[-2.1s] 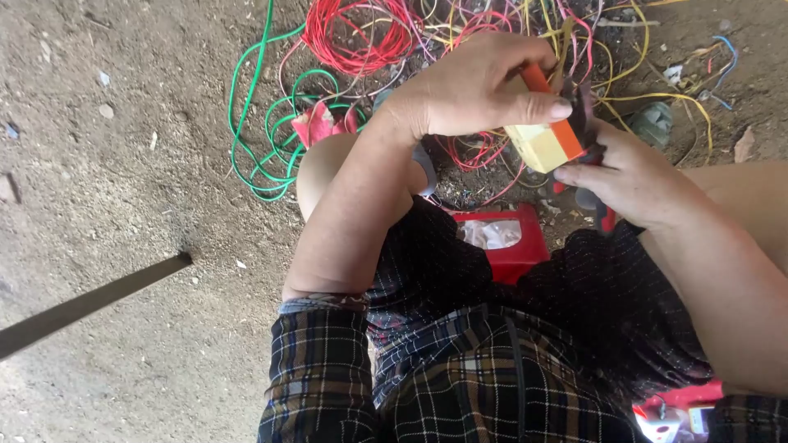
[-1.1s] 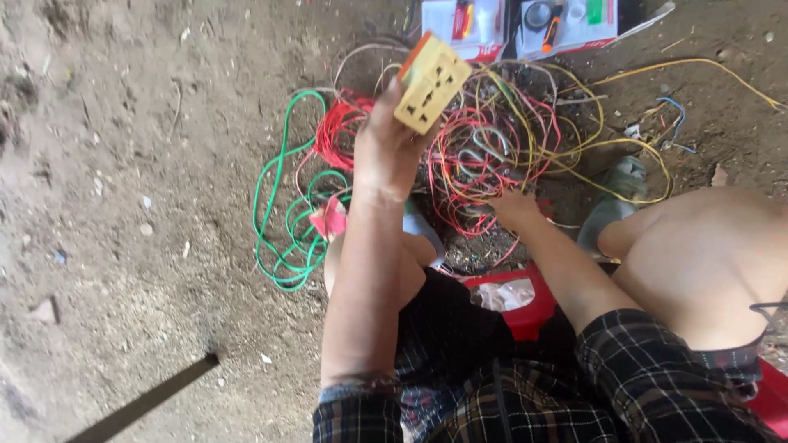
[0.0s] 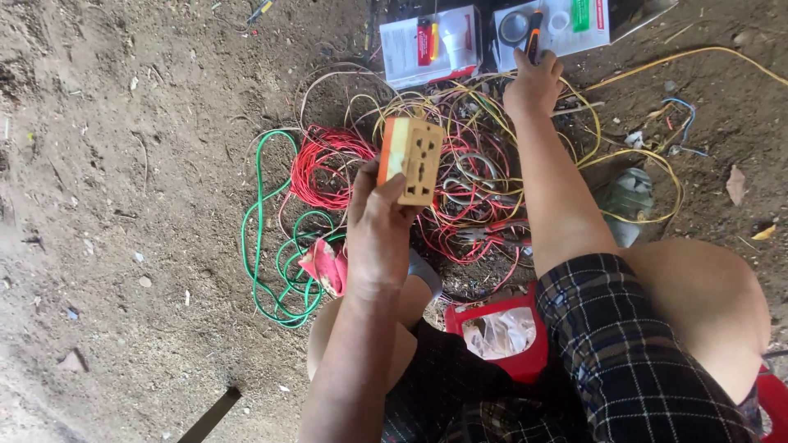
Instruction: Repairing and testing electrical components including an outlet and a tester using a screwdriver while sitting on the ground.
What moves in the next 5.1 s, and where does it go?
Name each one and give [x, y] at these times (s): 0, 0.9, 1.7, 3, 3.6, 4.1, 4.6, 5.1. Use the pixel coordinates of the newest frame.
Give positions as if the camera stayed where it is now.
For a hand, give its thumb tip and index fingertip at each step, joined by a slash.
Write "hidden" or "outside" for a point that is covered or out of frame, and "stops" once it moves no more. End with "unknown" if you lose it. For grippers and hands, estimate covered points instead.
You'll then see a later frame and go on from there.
cream outlet cover: [417, 161] [417, 209] [408, 289] [425, 242] [412, 230] [403, 231] stops
orange outlet base: [387, 150] [384, 186] [366, 261] [391, 217] [377, 207] [370, 213] stops
orange and black screwdriver: [533, 36] [664, 87] hidden hidden outside outside outside outside
left hand: [393, 187]/[392, 160] [367, 225]/[405, 184] [356, 290]/[399, 252] [383, 255]/[407, 218] [372, 242]/[390, 210] [371, 245]/[386, 211] [373, 246]/[379, 204] [369, 244]/[373, 201]
right hand: [522, 90]/[517, 54] [678, 7]/outside outside [640, 390]/[739, 415] [645, 317]/[693, 302] [623, 323]/[664, 304] [592, 334]/[631, 328] [596, 331]/[630, 318]

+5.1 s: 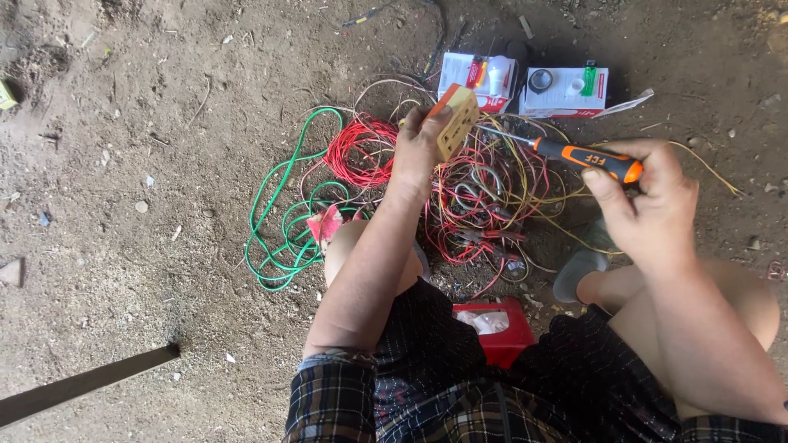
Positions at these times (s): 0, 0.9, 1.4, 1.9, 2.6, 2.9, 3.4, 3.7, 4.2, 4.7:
cream outlet cover: [458, 123] [477, 115] [469, 112] [466, 112] [472, 120] [474, 120] [480, 127] [478, 131] [483, 137] [488, 137]
orange outlet base: [443, 102] [470, 98] [457, 96] [450, 99] [462, 93] [462, 93] [471, 100] [469, 104] [475, 108] [480, 110]
orange and black screwdriver: [566, 153] [525, 189] [549, 167] [541, 161] [577, 154] [578, 151] [596, 142] [587, 152] [600, 146] [608, 144]
left hand: [443, 115]/[442, 107] [471, 105]/[461, 108] [455, 102]/[455, 105] [456, 101]/[453, 104] [451, 105]/[459, 109] [455, 105]/[460, 106] [460, 112]/[470, 112] [455, 114]/[465, 113] [461, 116]/[475, 116] [465, 118]/[484, 110]
right hand: [591, 174]/[615, 153] [527, 216]/[517, 174] [573, 179]/[562, 142] [560, 179]/[553, 170] [602, 177]/[646, 149] [597, 189]/[639, 114] [629, 150]/[670, 109] [619, 182]/[637, 125] [625, 152]/[676, 103] [624, 151]/[668, 110]

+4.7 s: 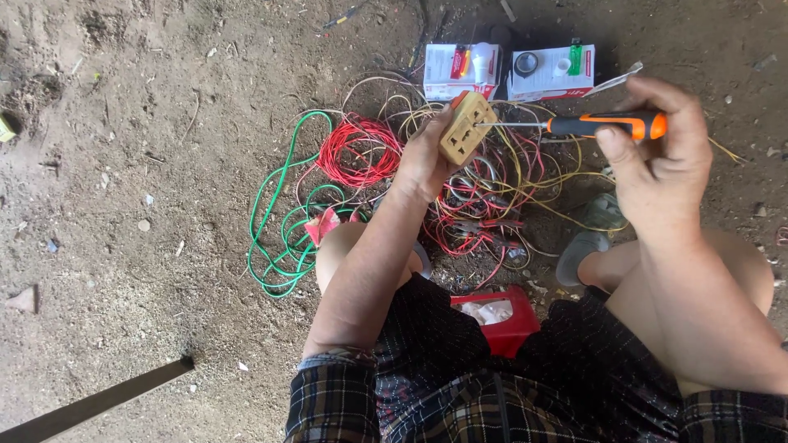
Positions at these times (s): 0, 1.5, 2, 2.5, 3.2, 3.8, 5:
cream outlet cover: [468, 128] [470, 124] [467, 123] [464, 123] [466, 126] [483, 141] [488, 137]
orange outlet base: [457, 102] [458, 98] [454, 97] [452, 97] [455, 98] [472, 115] [478, 112]
orange and black screwdriver: [581, 126] [587, 124] [583, 129] [562, 137] [567, 139] [596, 123] [603, 131]
left hand: [442, 112]/[461, 101] [443, 108]/[466, 104] [442, 110]/[460, 105] [441, 109]/[456, 107] [444, 111]/[460, 106] [462, 125]/[478, 122] [465, 121]/[483, 123]
right hand: [598, 132]/[637, 86] [603, 135]/[662, 106] [630, 136]/[636, 110] [595, 155]/[613, 126] [592, 158]/[629, 120] [605, 124]/[641, 86] [611, 122]/[688, 75]

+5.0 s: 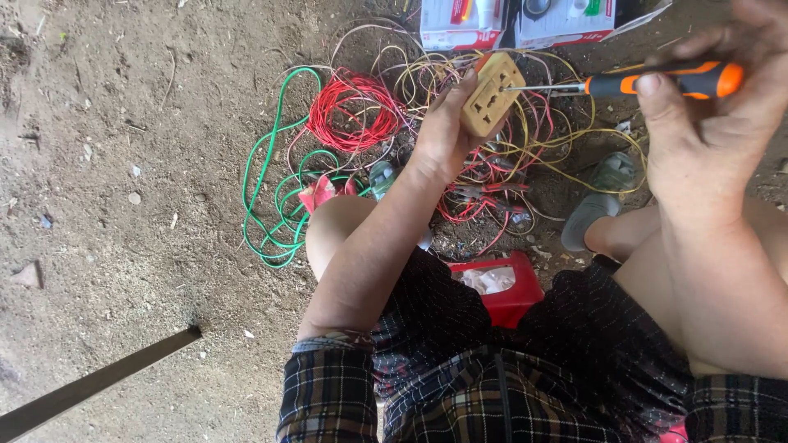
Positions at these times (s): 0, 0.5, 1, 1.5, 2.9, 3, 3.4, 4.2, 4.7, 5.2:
cream outlet cover: [492, 95] [499, 96] [509, 95] [519, 98] [474, 114] [474, 114] [472, 129] [489, 146] [484, 140] [486, 140]
orange outlet base: [480, 65] [485, 66] [478, 90] [490, 111] [460, 144] [460, 144] [446, 146] [465, 168] stops
orange and black screwdriver: [630, 84] [670, 85] [535, 122] [551, 119] [524, 140] [523, 138] [623, 108] [629, 132] [604, 89] [617, 86]
left hand: [466, 77]/[486, 79] [467, 82]/[493, 64] [481, 122]/[495, 101] [480, 125]/[479, 123] [422, 111]/[454, 91] [422, 111]/[454, 90] [403, 111]/[470, 93] [448, 106]/[507, 107] [441, 109]/[473, 109] [444, 108]/[485, 107]
right hand: [640, 72]/[748, 6] [633, 94]/[646, 36] [480, 145]/[535, 71] [516, 141]/[547, 55] [476, 152]/[500, 79] [478, 151]/[501, 76] [631, 57]/outside [730, 79]/outside [618, 94]/[723, 15] [638, 77]/outside

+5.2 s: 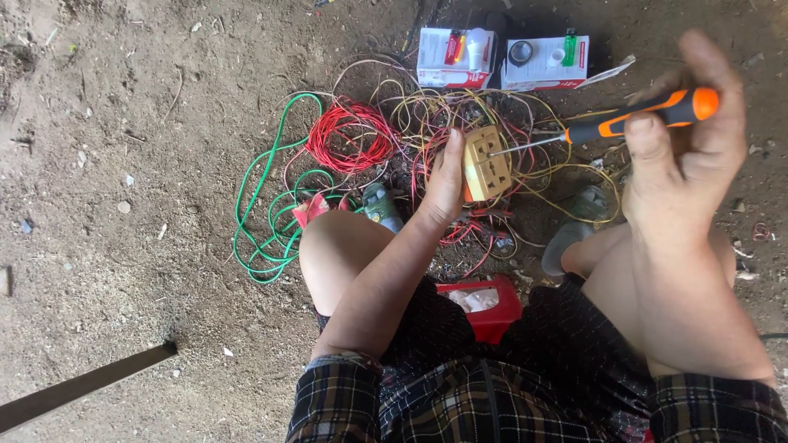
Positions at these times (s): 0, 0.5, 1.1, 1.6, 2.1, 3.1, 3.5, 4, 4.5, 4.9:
cream outlet cover: [488, 164] [486, 159] [484, 158] [485, 159] [482, 154] [568, 91] [540, 146] [521, 127] [511, 135] [516, 140]
orange outlet base: [467, 185] [466, 183] [466, 182] [467, 182] [465, 176] [383, 145] [357, 161] [386, 169] [380, 174] [379, 176]
orange and black screwdriver: [613, 126] [605, 122] [608, 121] [644, 123] [528, 168] hidden hidden [538, 127] [544, 133] [554, 131]
left hand: [452, 132]/[486, 133] [447, 131]/[475, 133] [445, 132]/[474, 134] [446, 131]/[475, 134] [440, 134]/[472, 128] [317, 125]/[390, 100] [293, 137]/[366, 120] [326, 150]/[404, 150] [317, 160]/[395, 149] [321, 157]/[384, 145]
right hand: [632, 120]/[694, 45] [635, 132]/[691, 48] [623, 124]/[735, 31] [686, 130]/[715, 115] [480, 193]/[515, 98] [561, 112]/[595, 78] [530, 161]/[560, 140] [513, 141]/[542, 119] [507, 151]/[534, 124] [525, 145]/[548, 119]

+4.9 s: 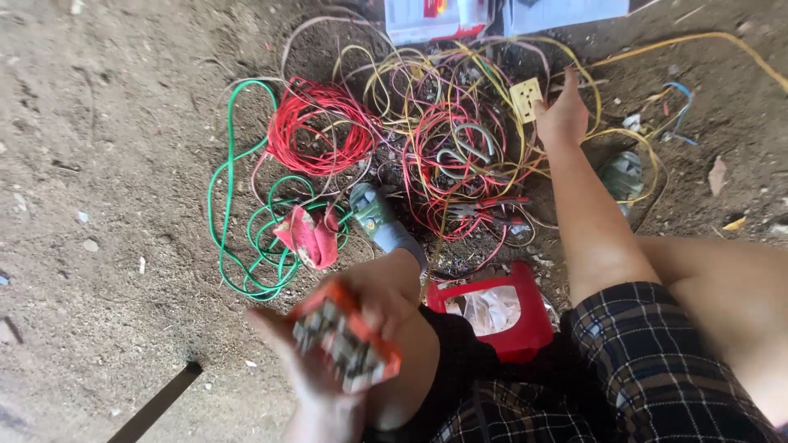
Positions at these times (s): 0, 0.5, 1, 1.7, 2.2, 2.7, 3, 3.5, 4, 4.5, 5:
cream outlet cover: [527, 100] [544, 152] stops
orange outlet base: [343, 338] [378, 302] [424, 381] [413, 355] [404, 358] [404, 357] [410, 353] [409, 360] [400, 365] [401, 380] [390, 394]
orange and black screwdriver: [579, 85] [672, 150] outside outside outside outside outside outside outside outside outside
left hand: [254, 313]/[343, 291] [274, 311]/[361, 254] [299, 358]/[445, 340] [307, 336]/[442, 297] [299, 344]/[427, 299] [295, 346]/[433, 300] [306, 339]/[426, 286] [320, 374]/[420, 286] [299, 369]/[421, 294] [297, 398]/[426, 300] [292, 425]/[424, 309]
right hand: [539, 107]/[571, 68] outside unknown

